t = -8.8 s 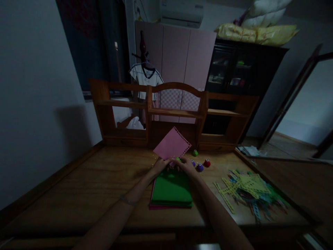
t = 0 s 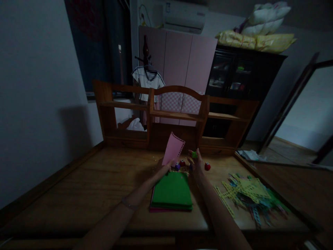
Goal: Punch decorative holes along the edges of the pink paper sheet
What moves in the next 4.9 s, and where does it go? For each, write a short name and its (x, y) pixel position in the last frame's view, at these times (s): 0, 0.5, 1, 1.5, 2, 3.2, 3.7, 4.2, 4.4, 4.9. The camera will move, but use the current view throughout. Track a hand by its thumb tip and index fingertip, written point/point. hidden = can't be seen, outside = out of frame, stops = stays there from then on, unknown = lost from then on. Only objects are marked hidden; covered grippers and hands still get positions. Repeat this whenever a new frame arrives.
pink paper sheet: (169, 150) (159, 146) (167, 147) (167, 148) (167, 148) hidden (168, 149) stops
small green craft punch: (195, 155) (190, 155) (182, 158) (185, 157) (189, 156) (185, 159) (184, 161) (183, 161) (182, 162) (182, 159)
right hand: (198, 152)/(193, 151) (193, 153)/(187, 152) (185, 154)/(179, 157) (187, 152)/(181, 155) (192, 151)/(186, 152) (186, 155)/(186, 161) (184, 156)/(182, 162) (184, 156)/(183, 162) (184, 157)/(183, 162) (180, 159)/(179, 161)

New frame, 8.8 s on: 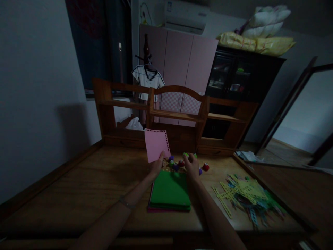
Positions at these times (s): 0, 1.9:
small green craft punch: (186, 156) (181, 166)

